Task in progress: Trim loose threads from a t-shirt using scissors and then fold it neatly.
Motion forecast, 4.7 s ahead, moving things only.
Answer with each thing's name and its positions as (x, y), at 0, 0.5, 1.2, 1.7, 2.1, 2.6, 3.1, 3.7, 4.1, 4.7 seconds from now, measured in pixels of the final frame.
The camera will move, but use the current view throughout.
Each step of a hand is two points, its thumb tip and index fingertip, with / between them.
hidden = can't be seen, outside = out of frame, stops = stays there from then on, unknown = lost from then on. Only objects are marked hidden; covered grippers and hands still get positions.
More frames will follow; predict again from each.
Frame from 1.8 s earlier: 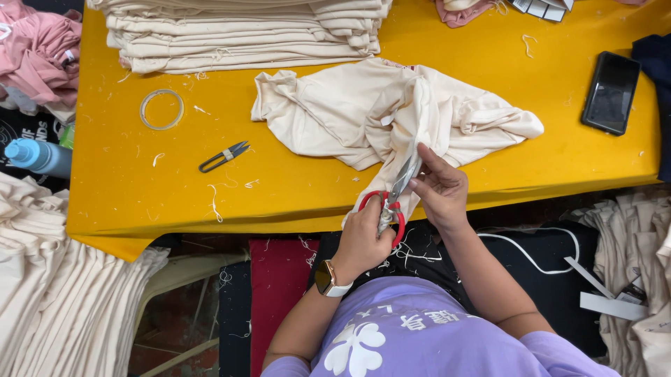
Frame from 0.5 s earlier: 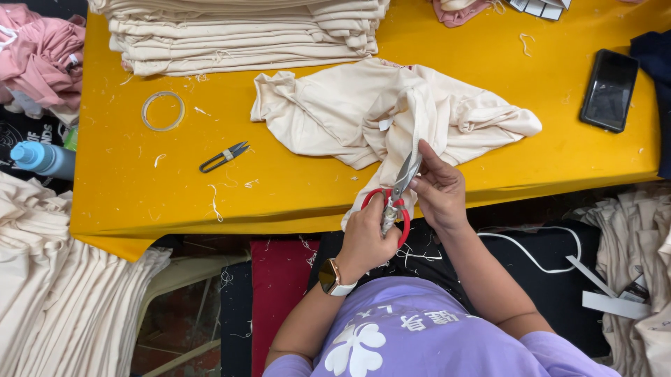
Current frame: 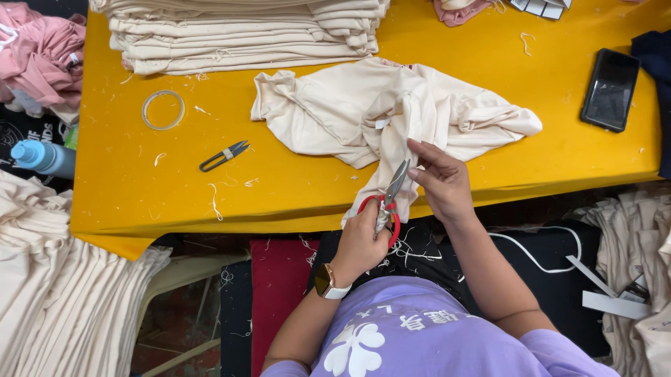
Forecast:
left hand: (381, 231)/(383, 219) (387, 228)/(383, 213) (384, 228)/(382, 214) (385, 230)/(381, 216) (384, 228)/(384, 214) (388, 225)/(386, 209) (391, 226)/(387, 209) (392, 226)/(388, 211) (390, 224)/(390, 209) (392, 219)/(389, 205)
right hand: (409, 174)/(416, 144) (408, 184)/(420, 146) (406, 183)/(420, 147) (409, 182)/(422, 148) (411, 179)/(424, 149) (407, 183)/(422, 146) (408, 182)/(424, 141) (410, 182)/(426, 144) (408, 185)/(426, 145) (403, 187)/(420, 149)

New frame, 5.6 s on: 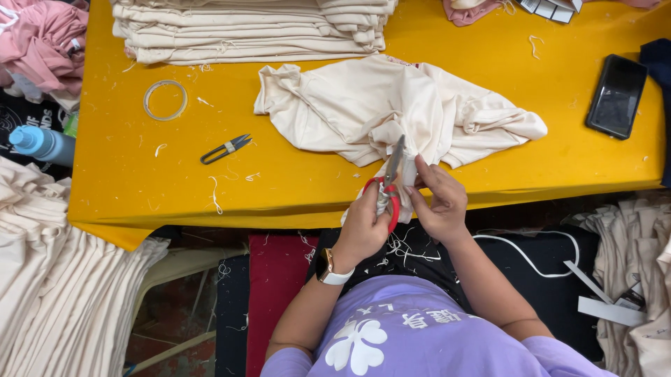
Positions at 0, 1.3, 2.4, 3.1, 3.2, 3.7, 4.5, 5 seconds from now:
red-handled scissors: (387, 183) (285, 146) (351, 180) (373, 204) (373, 202) (348, 186) (327, 188) (326, 192)
cream t-shirt with black patch: (396, 115) (414, 82) (409, 102) (404, 102) stops
left hand: (386, 212)/(390, 189) (326, 171)/(322, 135) (371, 201)/(368, 186) (363, 233)/(361, 215) (364, 232)/(363, 216) (385, 185)/(374, 172) (354, 192)/(344, 183) (350, 204)/(348, 192)
right hand: (405, 186)/(417, 157) (575, 2)/outside (406, 181)/(420, 149) (400, 183)/(415, 151) (398, 182)/(413, 150) (393, 182)/(409, 149) (391, 181)/(408, 145) (392, 181)/(408, 138)

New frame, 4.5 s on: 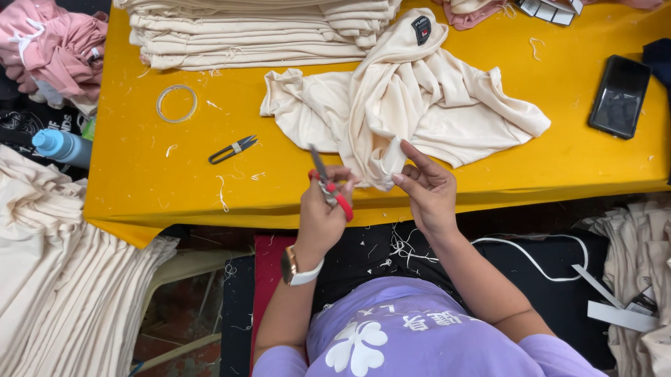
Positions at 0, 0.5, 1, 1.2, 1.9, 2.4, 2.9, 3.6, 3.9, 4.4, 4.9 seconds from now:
red-handled scissors: (327, 185) (327, 190) (334, 179) (348, 178) (342, 200) (335, 208) (349, 214) (370, 209) (370, 211) (373, 211) (375, 213)
left hand: (353, 189)/(344, 180) (351, 202)/(348, 190) (371, 183)/(359, 174) (385, 190)/(365, 177) (373, 209)/(361, 201) (366, 219)/(355, 209) (356, 234)/(351, 217) (365, 235)/(362, 224) (366, 237)/(363, 226) (369, 237)/(365, 226) (372, 239)/(369, 230)
right hand: (391, 180)/(407, 145) (391, 179)/(406, 138) (394, 182)/(398, 144) (395, 185)/(401, 147) (382, 190)/(394, 151) (390, 184)/(407, 148) (381, 184)/(394, 149) (387, 191)/(400, 155) (393, 185)/(403, 156) (395, 186)/(407, 151) (396, 185)/(407, 153)

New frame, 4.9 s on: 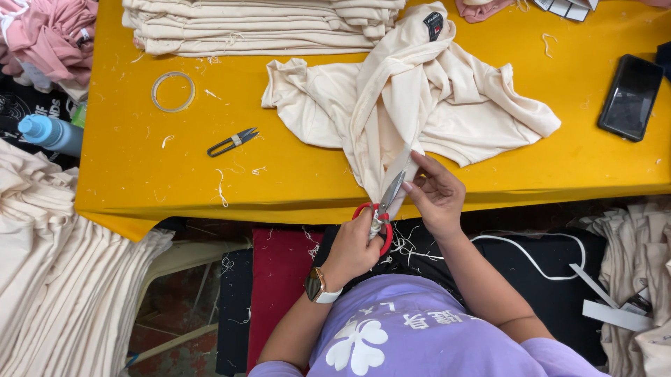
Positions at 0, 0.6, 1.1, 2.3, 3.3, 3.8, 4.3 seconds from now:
red-handled scissors: (381, 212) (385, 208) (389, 202) (390, 203) (393, 202) stops
left hand: (376, 238)/(374, 230) (381, 236)/(380, 227) (382, 231)/(380, 221) (384, 234)/(381, 221) (386, 233)/(384, 223) (390, 229)/(386, 218) (390, 229)/(385, 219)
right hand: (404, 185)/(417, 152) (407, 184)/(417, 154) (408, 184)/(420, 151) (412, 184)/(422, 153) (415, 183)/(427, 155) (417, 183)/(431, 151) (422, 181)/(435, 151)

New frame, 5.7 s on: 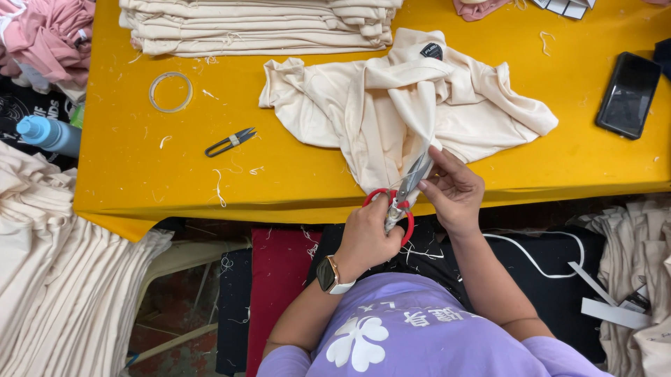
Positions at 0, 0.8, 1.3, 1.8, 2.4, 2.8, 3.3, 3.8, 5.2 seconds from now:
red-handled scissors: (399, 198) (380, 191) (363, 185) (383, 209) (386, 205) (387, 202) (364, 191) (353, 202) (380, 208)
left hand: (394, 228)/(389, 217) (391, 213)/(386, 201) (394, 200)/(382, 186) (375, 239)/(371, 226) (380, 236)/(378, 225) (383, 233)/(383, 223) (385, 212)/(377, 193) (378, 221)/(367, 207) (374, 235)/(372, 226)
right hand: (418, 183)/(435, 149) (408, 190)/(429, 147) (401, 189)/(411, 159) (404, 187)/(420, 154) (402, 188)/(419, 156) (401, 189)/(418, 156) (395, 196)/(409, 165) (389, 190)/(391, 155) (403, 184)/(418, 154)

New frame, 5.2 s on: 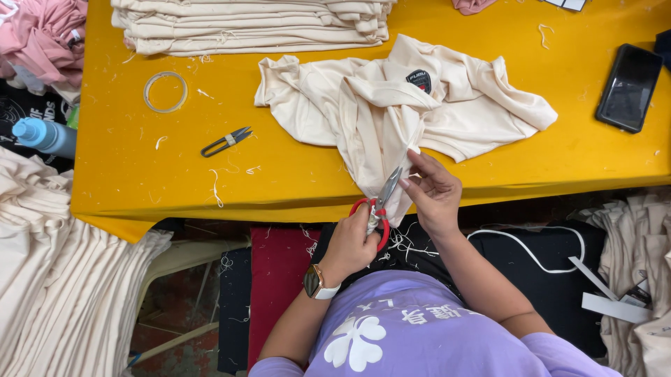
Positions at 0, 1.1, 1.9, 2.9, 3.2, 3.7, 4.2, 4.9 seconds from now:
red-handled scissors: (377, 206) (384, 202) (389, 201) (390, 196) (393, 194) stops
left hand: (372, 234)/(370, 224) (380, 231)/(379, 220) (383, 232)/(385, 221) (389, 227)/(385, 212) (393, 225)/(386, 211) (388, 226)/(385, 211) (392, 226)/(390, 211) (393, 222)/(391, 209)
right hand: (400, 182)/(415, 151) (402, 185)/(415, 151) (407, 185)/(418, 153) (407, 177)/(419, 147) (405, 183)/(420, 147) (411, 179)/(425, 146) (417, 175)/(431, 144) (421, 173)/(431, 148)

